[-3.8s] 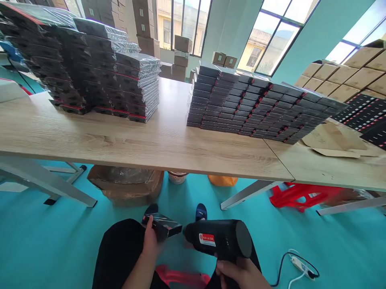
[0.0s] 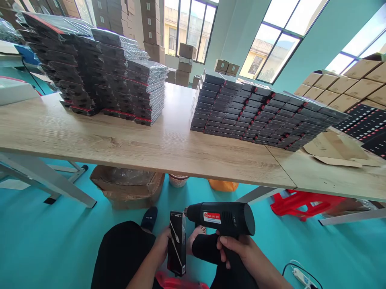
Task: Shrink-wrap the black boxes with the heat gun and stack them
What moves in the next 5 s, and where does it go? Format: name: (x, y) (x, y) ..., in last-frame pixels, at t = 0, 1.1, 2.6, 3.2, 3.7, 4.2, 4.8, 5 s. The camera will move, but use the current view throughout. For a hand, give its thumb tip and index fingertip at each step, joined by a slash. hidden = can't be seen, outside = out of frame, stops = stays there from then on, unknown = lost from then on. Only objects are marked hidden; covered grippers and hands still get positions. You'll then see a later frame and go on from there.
black heat gun: (222, 218) (227, 243) (210, 228) (224, 209) (215, 224) (217, 250) (212, 241) (224, 234)
black cable box in shrink film: (177, 242) (165, 236) hidden (173, 239) (170, 238) (167, 230) (162, 228) (165, 226)
left hand: (177, 233)/(178, 228) (159, 212)/(172, 213) unknown
right hand: (220, 235)/(216, 241) (231, 265)/(224, 268) (211, 257)/(214, 261) (215, 230)/(216, 237) (221, 249)/(221, 253) (223, 272)/(223, 276) (210, 260)/(207, 263) (219, 251)/(215, 251)

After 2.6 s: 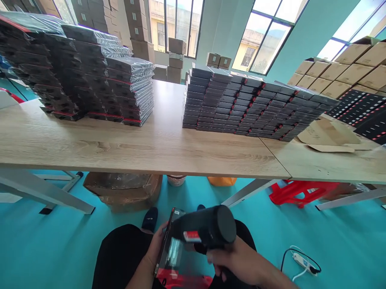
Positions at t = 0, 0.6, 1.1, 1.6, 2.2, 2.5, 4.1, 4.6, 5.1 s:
black heat gun: (204, 227) (218, 206) (209, 223) (212, 248) (207, 239) (219, 231) (224, 242) (221, 224) (230, 218)
black cable box in shrink film: hidden (171, 240) (168, 239) (164, 232) (160, 230) (163, 227) (164, 230) (175, 246) (172, 238)
right hand: (205, 257)/(208, 261) (209, 229)/(210, 235) (216, 247)/(216, 251) (219, 270)/(219, 274) (206, 259)/(204, 262) (215, 249)/(211, 249) (223, 265)/(222, 274) (221, 241)/(215, 242) (229, 235)/(225, 237)

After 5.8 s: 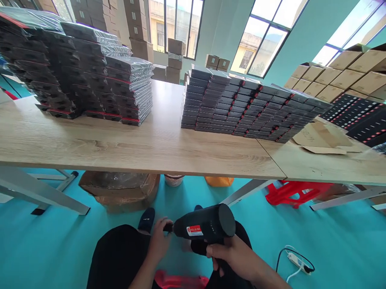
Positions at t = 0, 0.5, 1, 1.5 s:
black heat gun: (206, 224) (234, 218) (218, 223) (224, 214)
black cable box in shrink film: (169, 228) (176, 225) (173, 227) (176, 224)
right hand: (209, 247)/(209, 249) (234, 229)/(231, 235) (221, 237)/(217, 240) (216, 231)/(217, 241)

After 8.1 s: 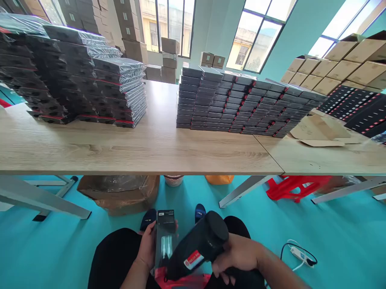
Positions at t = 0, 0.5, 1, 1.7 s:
black heat gun: (200, 244) (209, 243) (218, 241) (201, 230)
left hand: (160, 223)/(166, 217) (154, 225)/(157, 221) unknown

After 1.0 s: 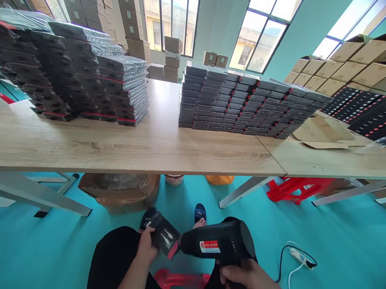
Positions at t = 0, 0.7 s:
black heat gun: (220, 242) (203, 231)
black cable box in shrink film: (163, 238) (165, 246)
right hand: (219, 266)/(216, 269) (207, 258)/(207, 259)

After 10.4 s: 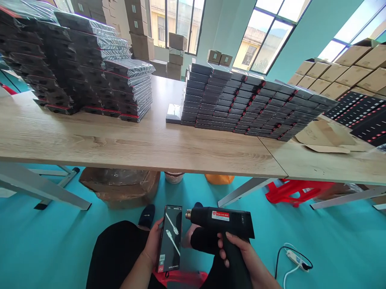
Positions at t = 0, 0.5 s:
black heat gun: (224, 222) (204, 229)
right hand: (225, 230)/(218, 236) (206, 247)/(204, 247)

